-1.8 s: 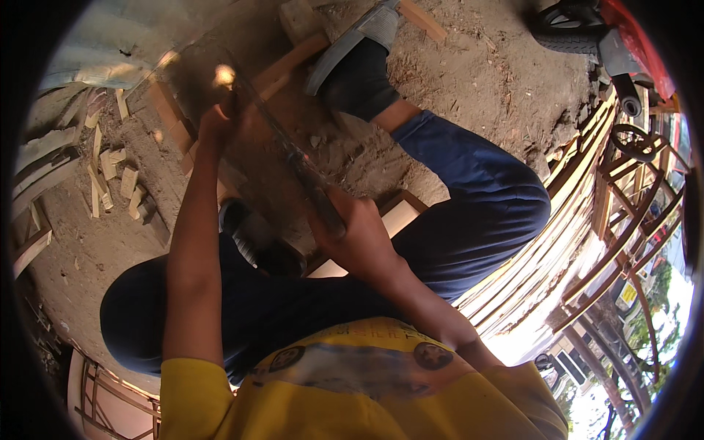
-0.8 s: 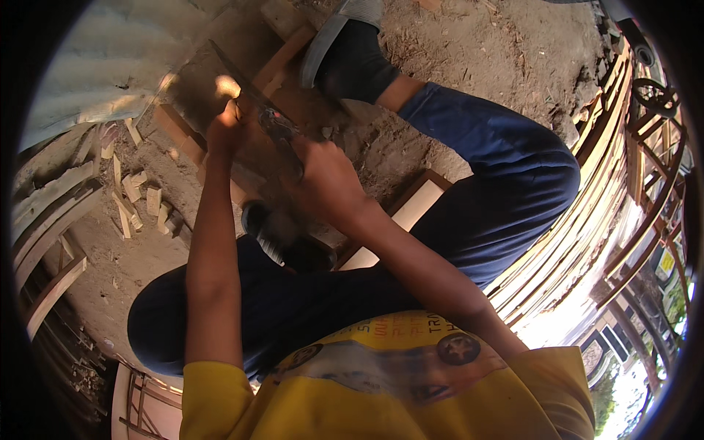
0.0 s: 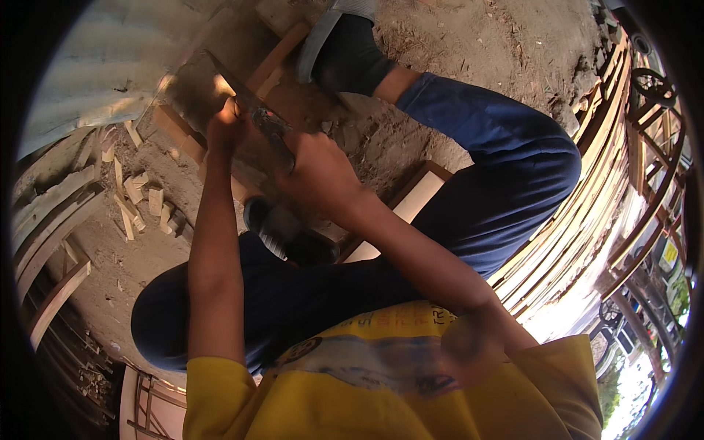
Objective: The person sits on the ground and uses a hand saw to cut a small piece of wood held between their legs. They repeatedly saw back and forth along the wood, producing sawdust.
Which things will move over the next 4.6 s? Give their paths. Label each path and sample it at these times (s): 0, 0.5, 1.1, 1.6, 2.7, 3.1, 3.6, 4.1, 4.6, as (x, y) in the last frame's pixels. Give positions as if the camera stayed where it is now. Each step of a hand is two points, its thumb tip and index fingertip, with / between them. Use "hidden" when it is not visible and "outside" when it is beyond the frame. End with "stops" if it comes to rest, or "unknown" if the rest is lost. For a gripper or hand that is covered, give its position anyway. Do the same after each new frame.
hand saw with dark handle: (262, 114) (305, 166) (271, 125) (284, 145) (286, 135) (292, 147) (343, 198) (318, 177) (344, 192)
right hand: (297, 181)/(303, 167) (327, 217)/(333, 201) (303, 188)/(312, 176) (313, 201)/(318, 186) (326, 202)/(328, 183) (327, 202)/(327, 188) (361, 250)/(367, 236) (360, 250)/(362, 240) (378, 252)/(383, 248)

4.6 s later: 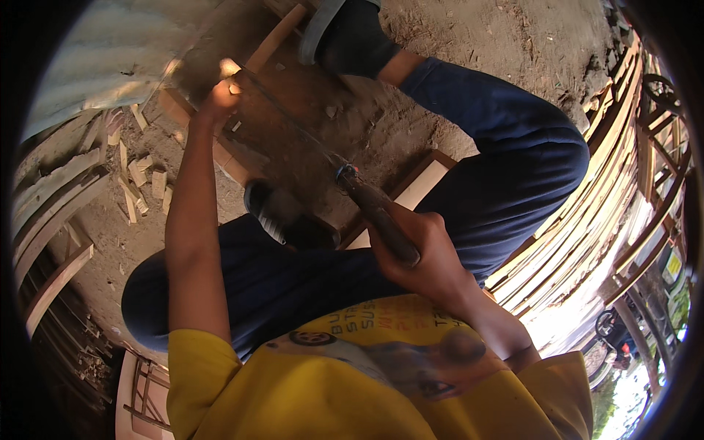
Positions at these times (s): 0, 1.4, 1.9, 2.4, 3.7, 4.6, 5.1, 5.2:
hand saw with dark handle: (342, 169) (341, 143) (382, 176) (346, 157) (300, 104) (329, 146) (372, 200) (339, 167)
left hand: (250, 90)/(240, 94) (270, 90)/(258, 79) (270, 92)/(255, 81) (273, 94)/(260, 86) (271, 92)/(262, 90) (266, 94)/(256, 89) (264, 96)/(252, 84) (267, 97)/(253, 85)
right hand: (376, 233)/(381, 229) (379, 194)/(381, 191) (401, 220)/(410, 224) (372, 205)/(383, 209) (341, 150)/(348, 153) (356, 190)/(366, 197) (381, 246)/(392, 249) (365, 225)/(374, 226)

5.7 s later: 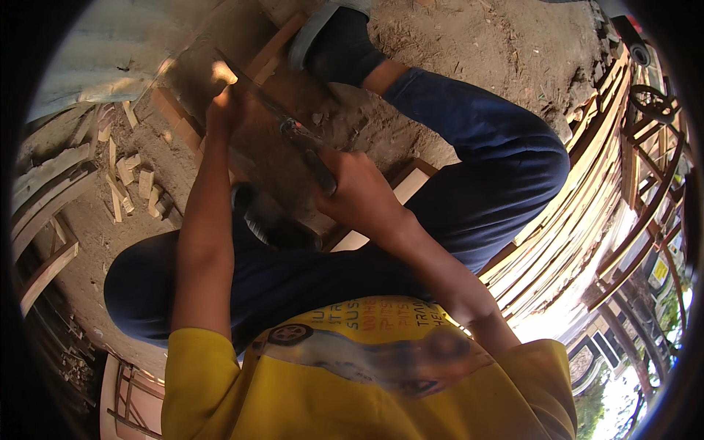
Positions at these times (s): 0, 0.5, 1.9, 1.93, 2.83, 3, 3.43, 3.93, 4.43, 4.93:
hand saw with dark handle: (288, 125) (331, 161) (293, 132) (291, 134) (344, 181) (310, 138) (296, 120) (308, 145) (362, 196) (314, 148)
right hand: (332, 193)/(340, 189) (361, 217)/(361, 203) (345, 211)/(343, 191) (336, 210)/(335, 190) (364, 227)/(367, 224) (345, 205)/(346, 203) (335, 187)/(337, 183) (349, 207)/(347, 191) (376, 237)/(372, 220) (342, 204)/(343, 187)

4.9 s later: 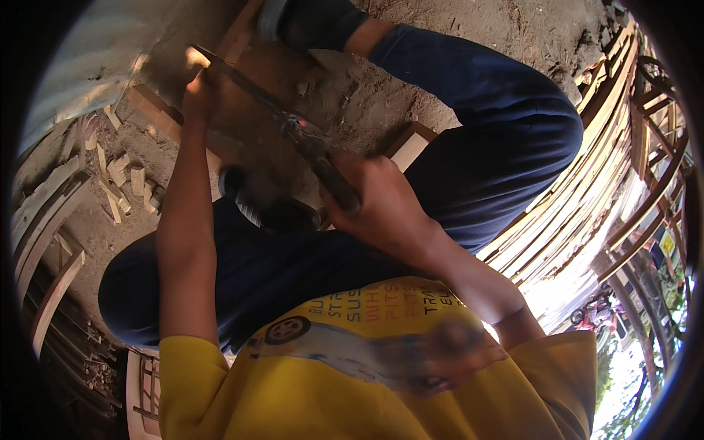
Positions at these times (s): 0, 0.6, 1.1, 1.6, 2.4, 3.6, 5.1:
hand saw with dark handle: (289, 123) (294, 126) (331, 166) (281, 115) (283, 117) (349, 165) (301, 126)
left hand: (221, 78)/(212, 72) (226, 75)/(217, 73) (223, 78)/(213, 75) (227, 75)/(217, 72) (227, 79)/(218, 68) (241, 73)/(222, 67) (239, 72)/(230, 70)
right hand: (326, 181)/(326, 162) (327, 185)/(328, 166) (355, 219)/(360, 209) (318, 177)/(322, 165) (328, 173)/(336, 163) (377, 217)/(388, 219) (342, 191)/(354, 194)

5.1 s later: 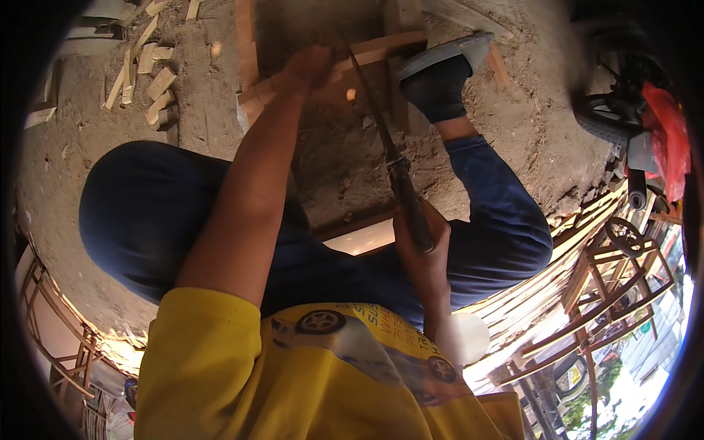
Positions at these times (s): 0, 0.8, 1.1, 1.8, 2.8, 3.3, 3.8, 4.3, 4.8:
hand saw with dark handle: (395, 159) (386, 148) (402, 203) (420, 227) (395, 178) (400, 182) (416, 233) (398, 194) (395, 149)
left hand: (335, 69)/(328, 60) (335, 70)/(327, 55) (335, 72)/(326, 56) (332, 70)/(324, 55) (333, 72)/(324, 57) (334, 72)/(324, 58) (327, 69)/(319, 51) (324, 65)/(315, 53) (320, 63)/(316, 51)
right hand: (397, 226)/(402, 232) (398, 218)/(401, 219) (400, 247)/(402, 250) (418, 261)/(418, 268) (401, 244)/(403, 252) (406, 239)/(409, 248) (415, 268)/(417, 275) (402, 244)/(401, 237) (391, 220)/(394, 208)

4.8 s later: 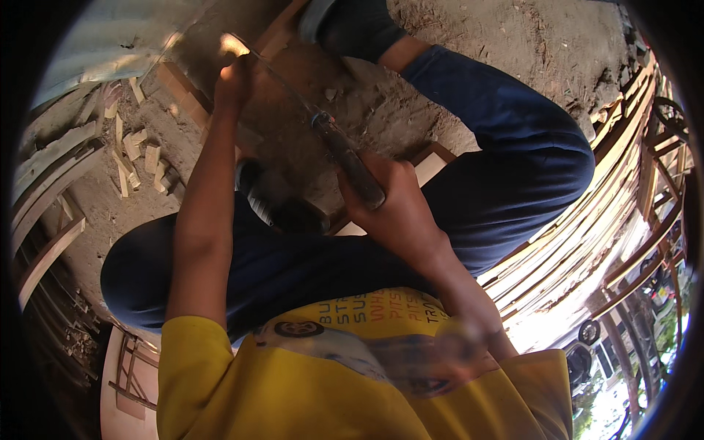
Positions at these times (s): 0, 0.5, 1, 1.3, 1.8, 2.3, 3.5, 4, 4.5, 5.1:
hand saw with dark handle: (320, 120) (345, 172) (372, 196) (378, 197) (348, 165) (442, 206) (358, 120) (319, 114) (293, 112) (317, 117)
left hand: (253, 71)/(244, 63) (247, 71)/(237, 66) (249, 62)/(239, 66) (252, 64)/(240, 63) (256, 65)/(244, 63) (255, 68)/(243, 54) (270, 66)/(249, 53) (266, 67)/(258, 59) stops
right hand: (353, 193)/(352, 179) (368, 228)/(372, 215) (388, 245)/(388, 233) (396, 244)/(393, 234) (372, 216)/(374, 209) (453, 269)/(458, 270) (387, 174)/(396, 178) (350, 157)/(360, 162) (325, 156)/(337, 161) (345, 168)/(356, 175)

